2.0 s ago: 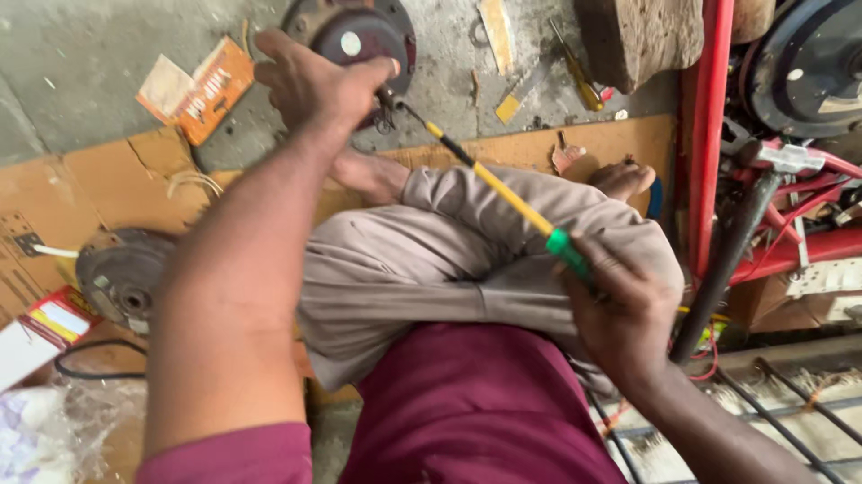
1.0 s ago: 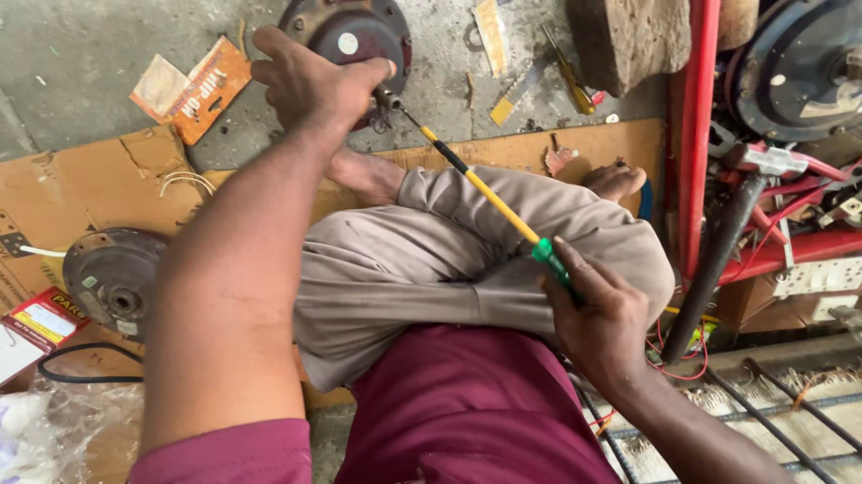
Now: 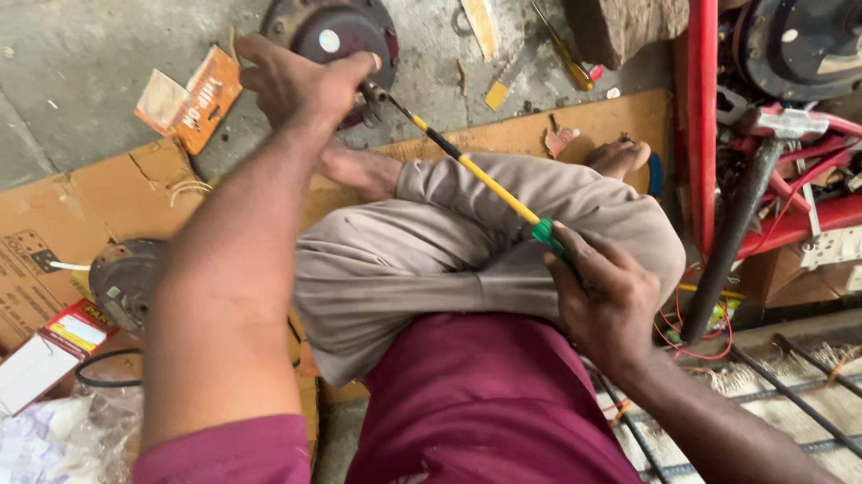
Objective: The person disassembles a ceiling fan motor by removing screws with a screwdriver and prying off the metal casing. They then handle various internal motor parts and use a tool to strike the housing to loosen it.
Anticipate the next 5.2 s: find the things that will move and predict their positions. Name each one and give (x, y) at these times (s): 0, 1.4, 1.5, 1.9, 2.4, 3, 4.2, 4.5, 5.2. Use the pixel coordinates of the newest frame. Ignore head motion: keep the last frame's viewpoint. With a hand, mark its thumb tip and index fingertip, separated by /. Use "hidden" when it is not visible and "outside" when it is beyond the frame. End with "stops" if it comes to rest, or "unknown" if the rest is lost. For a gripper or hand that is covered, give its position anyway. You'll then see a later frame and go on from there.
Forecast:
dark maroon fan motor with shaft and round white sticker: (330, 43) (335, 38) (336, 36) (342, 37) (323, 38) (328, 42) (317, 35) (314, 37) (327, 43)
long yellow screwdriver with green handle: (498, 191) (486, 195) (479, 200) (497, 171) (478, 189) (465, 213) (476, 171) (473, 191) (474, 192)
left hand: (367, 68)/(240, 46) (373, 64)/(256, 44) (373, 63)/(264, 42) (365, 62)/(252, 30) (363, 65)/(248, 44) (362, 71)/(243, 36) (358, 66)/(243, 44) (356, 64)/(244, 45) (363, 66)/(257, 44)
right hand: (557, 269)/(555, 231) (577, 286)/(575, 267) (563, 299)/(564, 279) (588, 289)/(573, 254) (543, 270)/(548, 228) (532, 315)/(536, 299) (540, 242)/(551, 209) (538, 281)/(534, 247) (544, 308)/(542, 291)

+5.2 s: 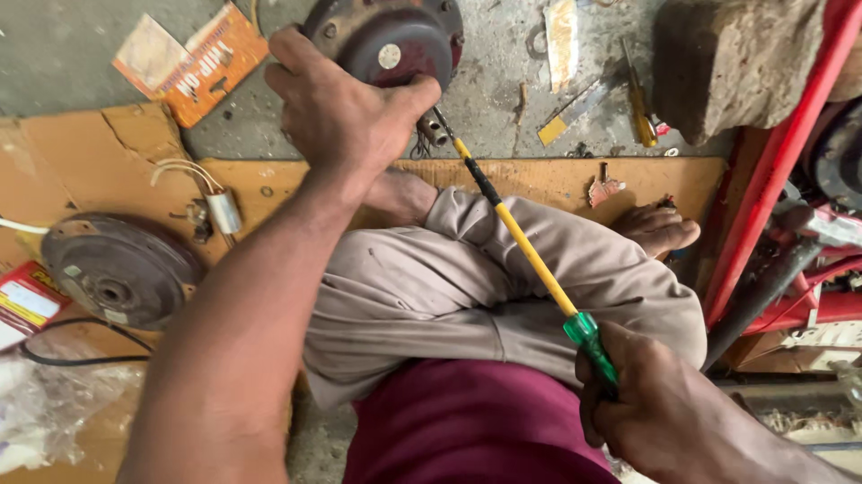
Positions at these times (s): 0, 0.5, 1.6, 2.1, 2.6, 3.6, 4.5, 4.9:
dark maroon fan motor with shaft and round white sticker: (384, 48) (364, 64) (379, 56) (369, 39) (367, 53) (374, 39) (371, 32) (389, 59)
long yellow screwdriver with green handle: (528, 251) (639, 436) (548, 256) (630, 391) (537, 325) (625, 369) (496, 289) (526, 300)
left hand: (424, 85)/(292, 35) (406, 99)/(241, 38) (403, 80)/(270, 25) (414, 83)/(272, 32) (416, 90)/(279, 43) (408, 92)/(266, 24) (416, 76)/(276, 15) (410, 92)/(290, 34)
right hand: (597, 406)/(595, 385) (605, 386)/(583, 338) (594, 438)/(577, 384) (615, 348)/(627, 319) (616, 362)/(613, 324) (662, 434)/(626, 390) (560, 390)/(563, 373) (583, 426)/(571, 376)

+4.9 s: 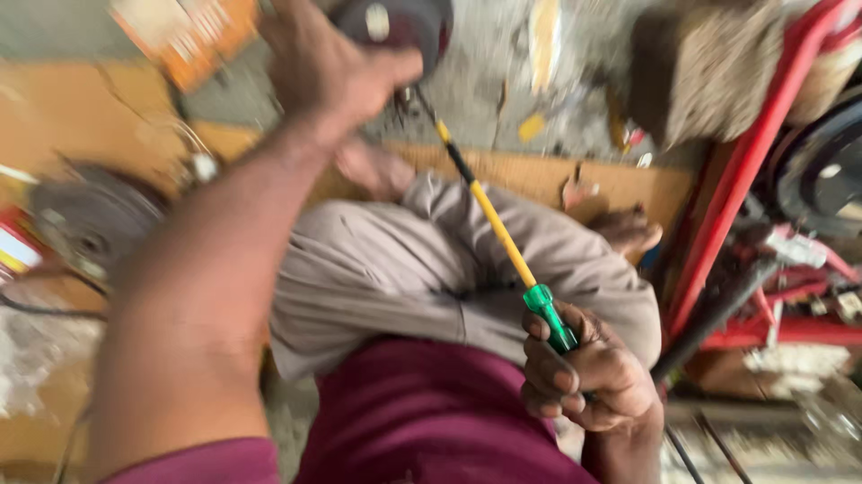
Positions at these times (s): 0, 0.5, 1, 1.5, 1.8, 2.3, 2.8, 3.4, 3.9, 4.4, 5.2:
dark maroon fan motor with shaft and round white sticker: (385, 24) (363, 54) (327, 47) (495, 170) (417, 40) (403, 23) (344, 9) (393, 33) (401, 62) (437, 17) (435, 63)
long yellow screwdriver with green handle: (500, 231) (662, 74) (587, 25) stops
left hand: (403, 60)/outside (332, 36)/(301, 41) outside/(372, 25) (559, 215)/(561, 213) (489, 46)/(489, 79) (427, 31)/(431, 59) (387, 42)/(367, 18) (351, 40)/(322, 11) (381, 95)/(349, 90) (372, 56)/(347, 17) (468, 2)/outside
right hand: (540, 387)/(533, 341) (601, 224)/(607, 201) (477, 114)/(445, 125) (433, 143)/(443, 135) (489, 73)/(490, 58) (495, 81)/(473, 75) (424, 33)/(441, 22) (440, 45)/(455, 17) (446, 45)/(478, 16) (490, 90)/(522, 58) (513, 118)/(538, 98)

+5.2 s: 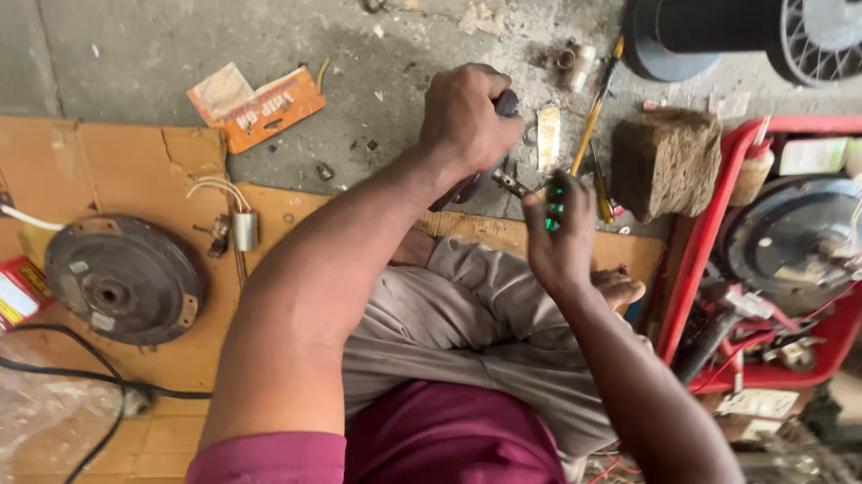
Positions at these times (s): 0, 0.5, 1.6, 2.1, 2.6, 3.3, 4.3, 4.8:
dark maroon fan motor with shaft and round white sticker: (478, 151) (478, 143) (472, 132) (481, 123) (487, 122) (453, 149) (483, 168) (477, 151)
small wire scrap with pale sleeve: hidden (510, 179) (507, 201) (522, 170) (518, 69) hidden hidden hidden
left hand: (508, 112)/(497, 108) (514, 105)/(505, 77) (506, 156)/(476, 84) (518, 128)/(485, 52) (478, 63)/(427, 52) (441, 143)/(425, 130) (466, 165)/(456, 163) (455, 171)/(442, 148)
right hand: (535, 195)/(553, 182) (521, 185)/(525, 186) (529, 190)/(524, 211) (544, 172)/(528, 197) (523, 195)/(526, 139) (523, 148)/(489, 151) (502, 167)/(531, 129) (514, 153)/(528, 132)

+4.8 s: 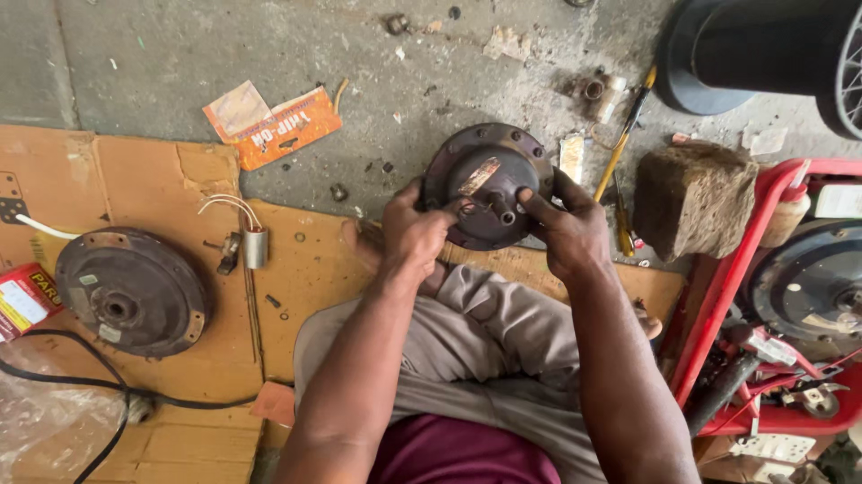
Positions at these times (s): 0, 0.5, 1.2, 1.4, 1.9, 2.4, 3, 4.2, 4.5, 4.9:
dark maroon fan motor with shaft and round white sticker: (488, 186) (470, 171) (460, 170) (455, 160) (469, 163) (470, 164) (462, 171) (471, 174) (477, 173) (412, 118)
grey metal pipe with flanged end: hidden hidden (660, 95) (657, 175) (601, 191) (674, 176) (655, 199) (565, 266) (575, 265) (583, 293)
left hand: (464, 205)/(453, 179) (443, 196)/(433, 168) (460, 201)/(453, 183) (479, 210)/(431, 143) (487, 223)/(453, 127) (484, 219)/(452, 123) (479, 226)/(452, 136) (472, 185)/(466, 160) (474, 184)/(472, 155) (449, 115)/(434, 88)
right hand: (526, 191)/(541, 167) (650, 61)/(620, 70) (701, 97)/(674, 90) (724, 157)/(706, 156) (621, 170)/(637, 170) (621, 170)/(657, 163) (563, 161)/(579, 158) (530, 250)/(545, 229) (593, 241)/(577, 236) (577, 233)/(562, 222)

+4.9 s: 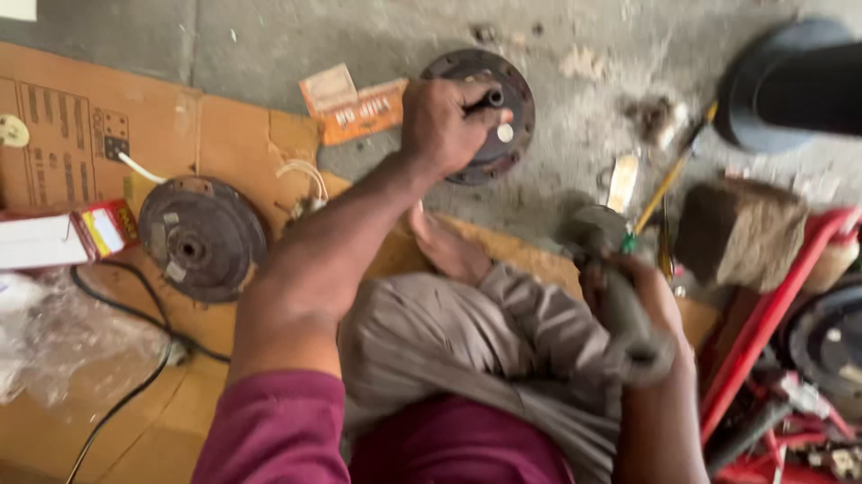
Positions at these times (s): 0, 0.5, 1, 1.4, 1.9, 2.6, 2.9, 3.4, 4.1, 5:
dark maroon fan motor with shaft and round white sticker: (471, 116) (466, 101) (461, 86) (462, 95) (453, 94) (486, 171) (556, 191) (554, 158) (550, 172) (573, 210)
grey metal pipe with flanged end: (617, 298) (510, 166) (482, 156) (601, 159) (640, 66) outside outside outside outside hidden
left hand: (507, 116)/(495, 90) (488, 101)/(480, 78) (489, 97)/(482, 69) (492, 100)/(481, 81) (512, 72)/(495, 52) (550, 198)/(526, 210) (599, 240)/(591, 245) (589, 138)/(589, 158) (587, 181)/(558, 175) (543, 162)/(517, 164)
right hand: (615, 241)/(599, 231) (519, 185)/(564, 106) (519, 165)/(543, 109) (622, 124)/(631, 96) (672, 25)/(645, 45) (632, 185)/(651, 151) (591, 180)/(604, 168) (603, 215)/(607, 202) (599, 127)/(611, 117) (563, 234)/(579, 213)

